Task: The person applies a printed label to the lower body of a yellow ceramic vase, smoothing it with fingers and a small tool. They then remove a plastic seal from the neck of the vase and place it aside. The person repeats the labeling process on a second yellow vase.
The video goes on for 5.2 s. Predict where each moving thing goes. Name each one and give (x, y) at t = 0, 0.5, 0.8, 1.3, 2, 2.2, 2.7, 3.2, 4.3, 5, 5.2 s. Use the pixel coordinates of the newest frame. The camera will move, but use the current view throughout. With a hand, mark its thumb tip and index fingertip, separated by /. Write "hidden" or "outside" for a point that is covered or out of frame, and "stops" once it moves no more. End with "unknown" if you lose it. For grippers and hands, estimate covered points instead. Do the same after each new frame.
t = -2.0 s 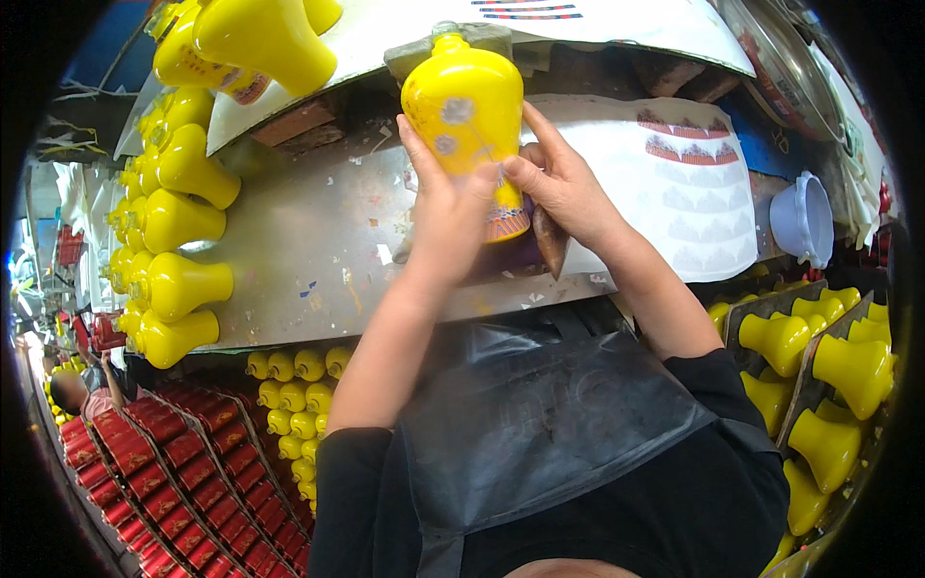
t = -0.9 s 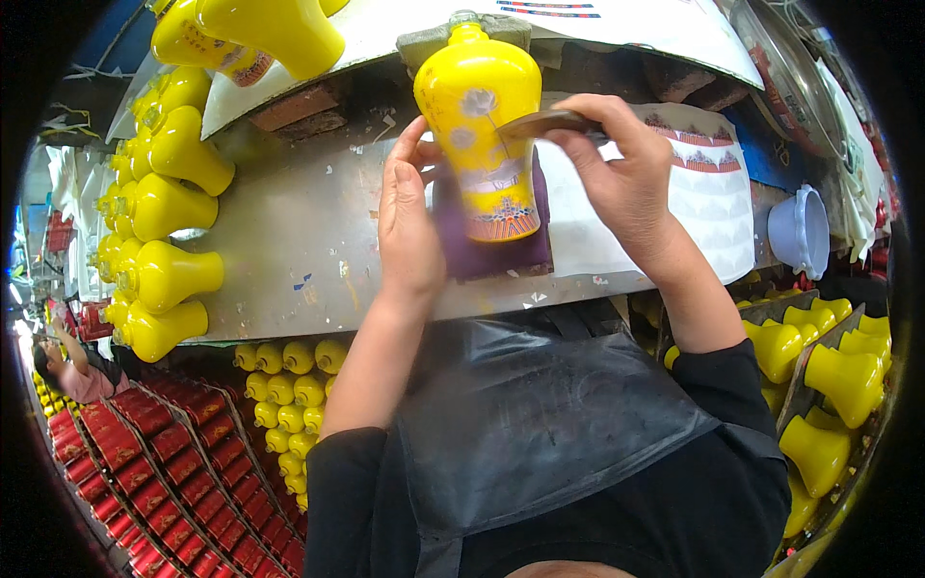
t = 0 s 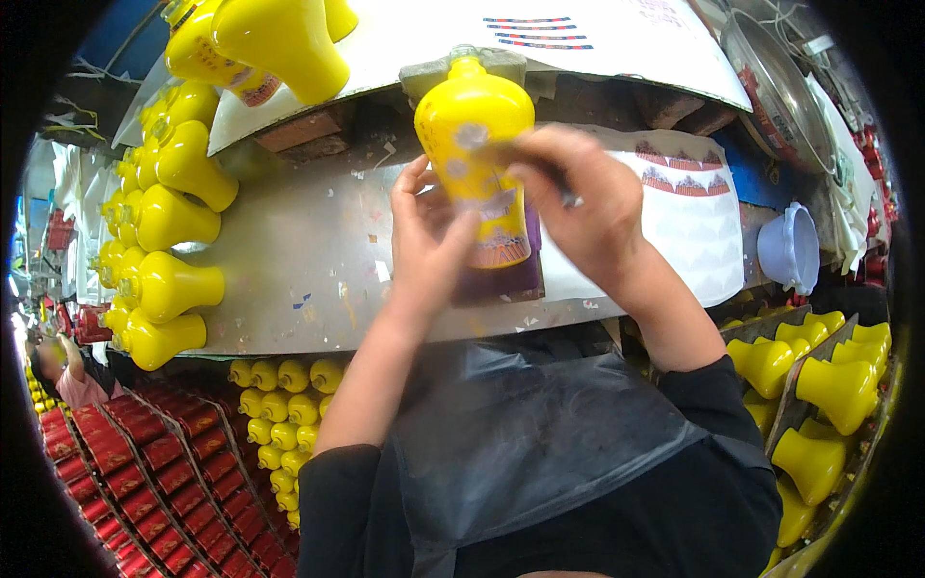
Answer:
yellow vase with flower decal: (474, 147) (483, 153) (480, 153) (478, 152) (479, 149) (481, 148) (482, 147) (475, 150) (486, 163) (477, 162) (478, 162)
flat brown scraper: (517, 156) (514, 83) (520, 91) (543, 182) (481, 247) (473, 249) hidden hidden (517, 64) (531, 175) (534, 210)
left hand: (474, 212)/(426, 156) (476, 248)/(431, 180) (490, 265)/(442, 182) (490, 254)/(440, 181) (496, 254)/(452, 183) (506, 253)/(457, 180) (508, 252)/(455, 177) (514, 256)/(439, 175) (463, 102)/(436, 84) (409, 91)/(442, 86) (404, 93)/(439, 86)
right hand: (515, 168)/(512, 133) (529, 89)/(527, 54) (536, 108)/(540, 80) (551, 201)/(548, 187) (523, 250)/(509, 235) (510, 274)/(490, 257) (501, 279)/(481, 262) (510, 190)/(495, 154) (519, 80)/(522, 47) (533, 184)/(531, 166) (535, 213)/(528, 194)

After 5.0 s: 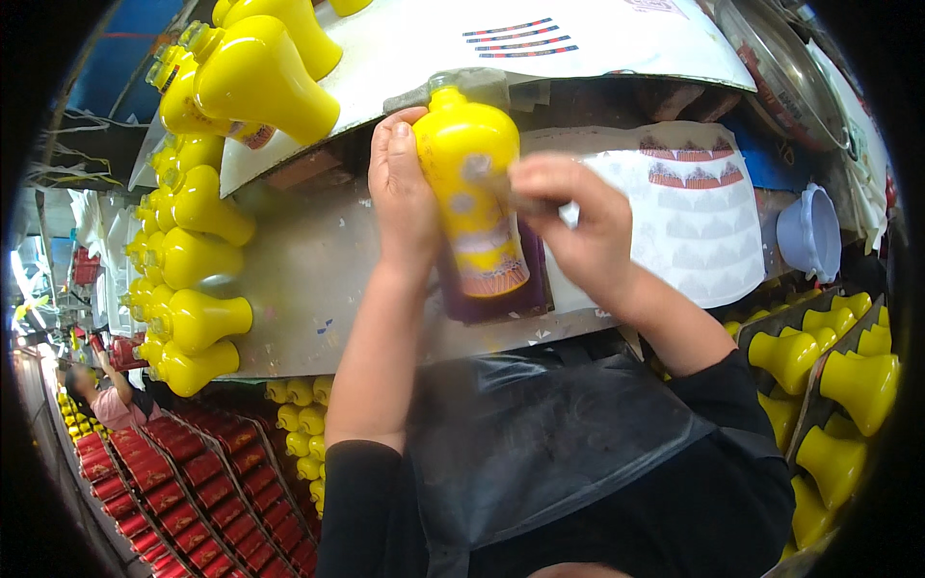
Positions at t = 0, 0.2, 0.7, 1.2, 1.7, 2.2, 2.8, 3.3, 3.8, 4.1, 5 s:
yellow vase with flower decal: (471, 185) (473, 185) (467, 186) (464, 182) (467, 186) (469, 181) (468, 213) (470, 200) (469, 189) stops
flat brown scraper: (523, 195) (532, 228) (519, 223) (487, 236) (558, 199) (553, 227) (575, 275) (549, 250) (555, 207) (600, 163) (586, 150)
left hand: (393, 125)/(428, 112) (390, 126)/(426, 112) (385, 154)/(447, 128) (373, 160)/(445, 138) (362, 171)/(432, 151) (412, 145)/(460, 129) (413, 206)/(434, 150) (469, 190)/(412, 136) (428, 147)/(424, 127) (439, 160)/(408, 131) (433, 177)/(405, 143)
right hand: (527, 203)/(521, 187) (534, 230)/(523, 213) (522, 223)/(518, 198) (516, 223)/(510, 214) (564, 187)/(550, 167) (502, 163)/(504, 131) (519, 201)/(509, 134) (497, 170)/(505, 113) (511, 122)/(503, 121) (590, 85)/(582, 64) (569, 60)/(565, 93)

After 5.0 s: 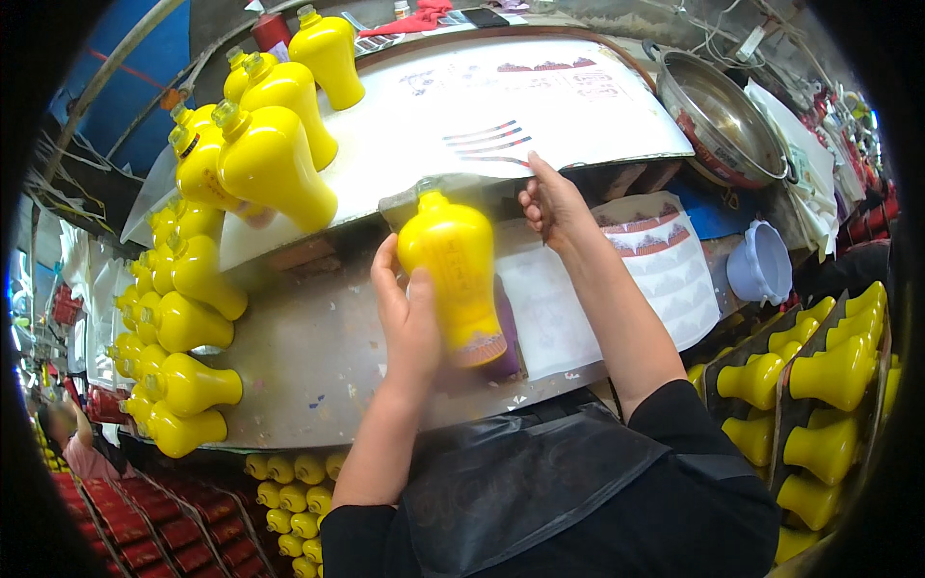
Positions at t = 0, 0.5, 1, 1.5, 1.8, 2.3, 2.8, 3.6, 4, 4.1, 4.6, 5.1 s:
yellow vase with flower decal: (452, 272) (451, 276) (451, 276) (451, 276) (451, 276) (451, 276) (451, 276) (457, 288) (460, 295) stops
flat brown scraper: (546, 236) (552, 224) (532, 229) (540, 209) (527, 192) (566, 246) (532, 260) (536, 284) (536, 302) stops
narrow patterned decal strip: (497, 159) (504, 160) (483, 158) (480, 159) (472, 159) (460, 183) (444, 213) (445, 231) (449, 242) (449, 242) (447, 243) (446, 249)
left hand: (421, 267)/(394, 236) (393, 278)/(378, 247) (399, 303)/(393, 271) (408, 299)/(411, 266) (397, 284)/(400, 253) (448, 206)/(453, 209) (415, 214)/(415, 224) (413, 233)/(410, 237) (413, 243)/(408, 242) (412, 243)/(407, 242) (414, 241)/(407, 240) (409, 242)/(419, 230)
right hand: (531, 156)/(528, 187) (548, 168)/(542, 164) (515, 172)/(515, 168) (510, 160)/(513, 155) (488, 160)/(493, 160) (475, 213)/(483, 204) (473, 204)/(486, 213) (481, 219)/(482, 225) (485, 230)/(492, 230) (484, 230)/(492, 231) stops

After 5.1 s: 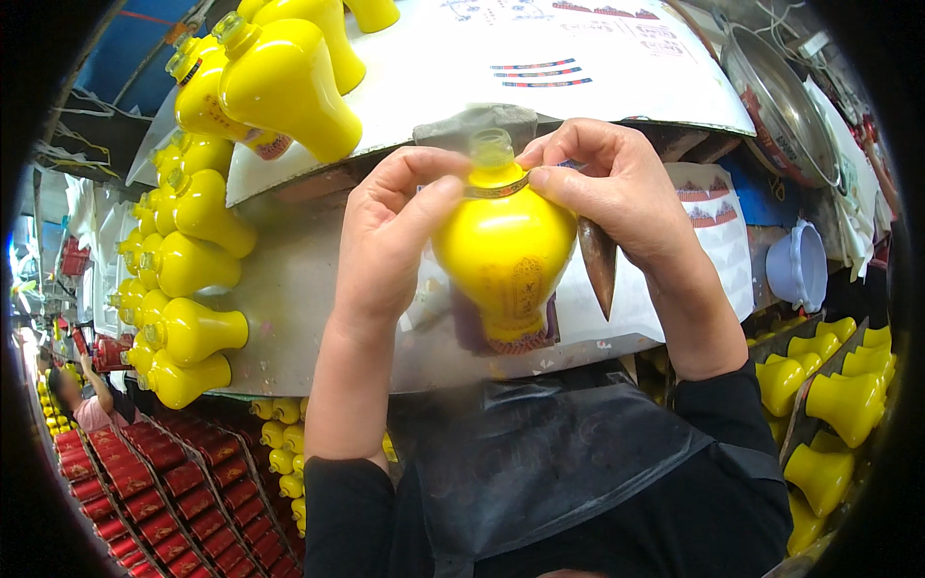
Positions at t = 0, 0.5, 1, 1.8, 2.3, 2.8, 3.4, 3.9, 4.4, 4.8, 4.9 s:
yellow vase with flower decal: (506, 249) (504, 237) (504, 233) (509, 247) (509, 246) (509, 249) (508, 257) (511, 268) stops
flat brown scraper: (598, 263) (589, 241) (589, 237) (594, 251) (602, 259) (600, 268) (612, 277) (621, 288) stops
narrow patterned decal strip: (496, 191) (501, 166) (503, 163) (511, 185) (509, 186) (513, 191) (495, 208) (510, 226) stops
left hand: (449, 178)/(461, 165) (468, 158)/(462, 159) (474, 157)/(463, 143) (486, 178)/(476, 157) (485, 182)/(472, 151) (489, 189)/(472, 146) (467, 210)/(472, 159) (468, 199)/(479, 156) (487, 197)/(485, 147) (448, 195)/(460, 182) (456, 225)/(472, 208)
right hand: (532, 176)/(540, 179) (525, 160)/(532, 164) (526, 153)/(530, 157) (512, 161)/(514, 155) (526, 180)/(523, 164) (538, 178)/(537, 178) (530, 193)/(511, 167) (534, 226)/(524, 186) (542, 222)/(525, 183) stops

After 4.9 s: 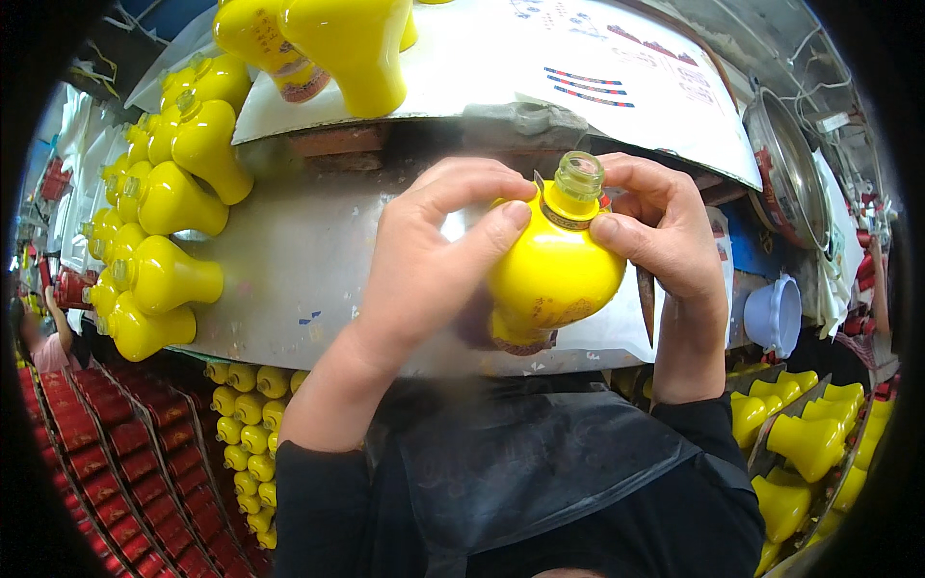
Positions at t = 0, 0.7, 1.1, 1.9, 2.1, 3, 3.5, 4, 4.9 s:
yellow vase with flower decal: (554, 260) (545, 265) (542, 282) (541, 307) (538, 310) (500, 286) (485, 279) stops
flat brown scraper: (646, 301) (641, 309) (628, 321) (617, 357) (617, 367) (604, 321) (586, 313) stops
narrow patterned decal strip: (564, 223) (558, 229) (579, 213) (556, 256) (545, 270) (491, 231) (479, 220) (486, 217) (479, 221)
left hand: (508, 209)/(522, 196) (520, 212)/(562, 187) (579, 213)/(561, 169) (564, 263)/(557, 234) (561, 276)/(550, 241) (491, 216)/(491, 169) (467, 231)/(465, 153) (480, 235)/(468, 153) (473, 235)/(470, 170)
right hand: (590, 220)/(571, 181) (587, 227)/(567, 186) (571, 241)/(565, 199) (591, 258)/(591, 253) (592, 266)/(591, 254) (541, 236)/(539, 219) (514, 219)/(511, 205) (521, 215)/(513, 203) (522, 214)/(514, 207)

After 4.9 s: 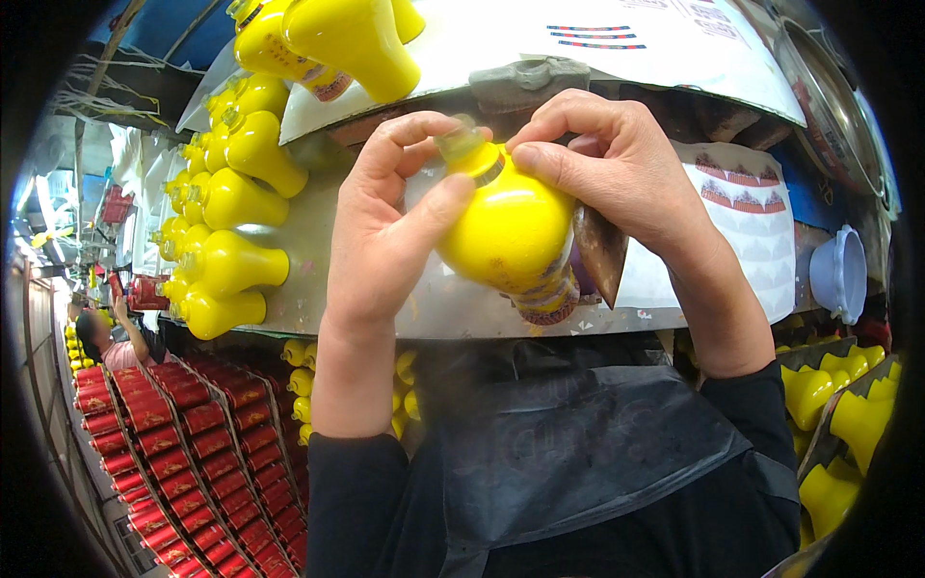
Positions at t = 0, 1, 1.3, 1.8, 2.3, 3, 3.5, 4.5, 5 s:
yellow vase with flower decal: (507, 225) (522, 238) (517, 245) (508, 283) (357, 317) (365, 295) (351, 308) stops
flat brown scraper: (600, 256) (614, 268) (613, 279) (604, 324) (560, 301) hidden hidden (534, 363) (555, 416)
narrow patterned decal strip: (488, 173) (510, 185) (500, 208) (494, 255) (423, 272) (344, 291) (331, 316) stops
small gray wad with yellow band: hidden hidden hidden hidden (480, 257) (477, 262) (474, 273) (474, 327) (499, 383)
left hand: (469, 182)/(458, 125) (487, 190)/(471, 142) (468, 190)/(473, 161) (477, 249)/(459, 224) (330, 295)/(308, 296) (335, 290)/(316, 284) (453, 355)/(452, 350) (461, 356)/(455, 333) (471, 359)/(477, 350)
right hand: (516, 157)/(518, 156) (538, 166)/(534, 168) (536, 182)/(532, 176) (509, 242)/(519, 204) (506, 248)/(506, 225) (497, 251)/(504, 246) (491, 257)/(493, 256) (477, 312)/(473, 301) (487, 364)/(495, 361)

